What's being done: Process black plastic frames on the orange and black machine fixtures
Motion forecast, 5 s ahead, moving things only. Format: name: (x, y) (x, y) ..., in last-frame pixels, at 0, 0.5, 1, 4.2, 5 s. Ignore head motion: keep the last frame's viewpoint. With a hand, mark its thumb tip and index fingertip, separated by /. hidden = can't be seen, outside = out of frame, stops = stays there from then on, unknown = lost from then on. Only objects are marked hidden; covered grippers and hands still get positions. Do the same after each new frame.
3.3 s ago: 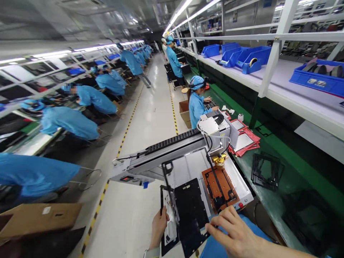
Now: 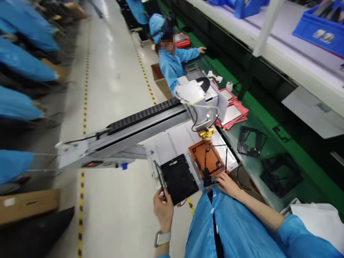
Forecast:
black plastic frame: (214, 164) (122, 220) (102, 237) (213, 174) (213, 174)
black hinged fixture lid: (160, 181) (91, 228) (89, 234) (213, 174) (213, 174)
left hand: (167, 192)/(161, 188) (154, 203)/(151, 196) (159, 207)/(153, 197) unknown
right hand: (218, 183)/(214, 182) (187, 192)/(187, 192) (188, 201)/(182, 193) unknown

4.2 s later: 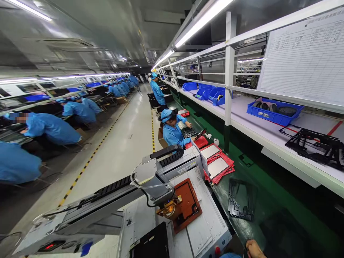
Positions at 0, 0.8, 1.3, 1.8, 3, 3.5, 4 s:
black plastic frame: (183, 205) (183, 205) (183, 205) (183, 205) (194, 235) (209, 209) (173, 241)
orange hinged fixture lid: (183, 205) (183, 205) (183, 205) (183, 205) (178, 229) (177, 231) (177, 226)

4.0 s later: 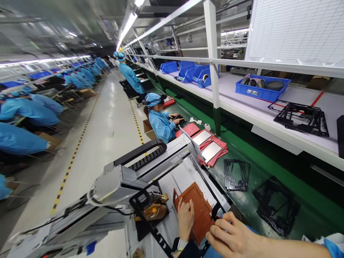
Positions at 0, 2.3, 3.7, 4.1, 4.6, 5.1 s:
black plastic frame: (172, 226) (245, 165) hidden hidden hidden hidden
black plastic frame: hidden hidden (238, 175) (207, 198) (194, 206) (194, 206)
orange hinged fixture lid: (179, 208) (194, 204) (186, 205) (180, 211) stops
left hand: (192, 203)/(194, 211) (196, 207)/(196, 218) (193, 217)/(193, 228) (190, 233)/(189, 250) (192, 235)/(192, 250) (195, 233)/(194, 246)
right hand: (213, 239)/(207, 239) (233, 195)/(233, 192) (234, 197)/(232, 195) (207, 224)/(207, 227) (205, 232)/(204, 234) (204, 230)/(203, 231)

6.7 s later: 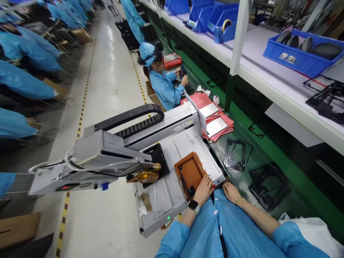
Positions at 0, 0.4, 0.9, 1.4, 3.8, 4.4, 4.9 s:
black hinged fixture lid: (154, 163) (154, 163) (154, 163) (154, 163) (154, 163) (154, 163) (163, 196)
left hand: (213, 189)/(214, 183) (212, 188)/(214, 184) (212, 177)/(212, 175) (236, 182)/(238, 177) (174, 230)/(169, 243) (175, 232)/(172, 246) (171, 197)/(172, 203)
right hand: (225, 189)/(222, 189) (240, 193)/(242, 195) (239, 191)/(242, 192) (239, 191)/(240, 193) (218, 200)/(219, 204) (216, 200)/(220, 205) (222, 203)/(225, 209)

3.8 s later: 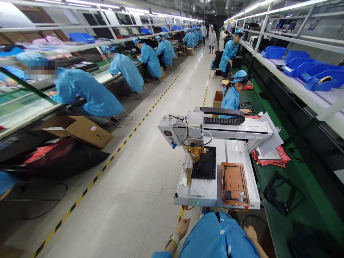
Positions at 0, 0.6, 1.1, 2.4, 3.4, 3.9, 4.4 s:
black plastic frame: (204, 163) (204, 163) (204, 163) (202, 184) (192, 184) (194, 183) (221, 181)
black hinged fixture lid: (204, 163) (204, 163) (202, 183) (184, 181) stops
left hand: (196, 220)/(189, 228) (197, 222)/(192, 233) (211, 189)/(208, 194) (183, 173)/(178, 180) (179, 173)/(173, 180) (180, 173)/(174, 180) (183, 173)/(178, 180)
right hand: (243, 227)/(243, 232) (241, 225)/(243, 233) (247, 233)/(249, 242) (200, 202)/(198, 195) (205, 215)/(201, 211) (209, 222)/(206, 216) (234, 218)/(224, 212)

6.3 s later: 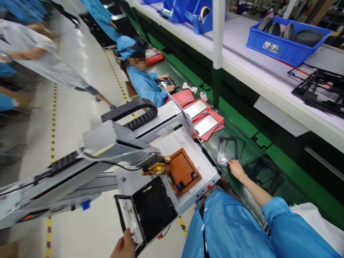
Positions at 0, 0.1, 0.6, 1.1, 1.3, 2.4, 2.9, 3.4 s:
black plastic frame: (228, 151) (230, 154) (169, 206) (156, 204) (156, 204) (153, 207) stops
black hinged fixture lid: (130, 222) (129, 224) (122, 228) (117, 232) (117, 231) (152, 208) stops
left hand: (130, 231)/(135, 237) (128, 231)/(134, 238) (114, 239)/(127, 242) (109, 244)/(123, 244) (110, 243)/(124, 243) (172, 200)/(170, 207) (179, 202)/(178, 211) (206, 204)/(202, 214)
right hand: (231, 166)/(229, 166) (230, 168)/(228, 167) (182, 226)/(178, 226) (170, 218)/(166, 219) (169, 218)/(165, 219) (215, 198)/(212, 197) (236, 188)/(236, 188) (235, 187)/(234, 185)

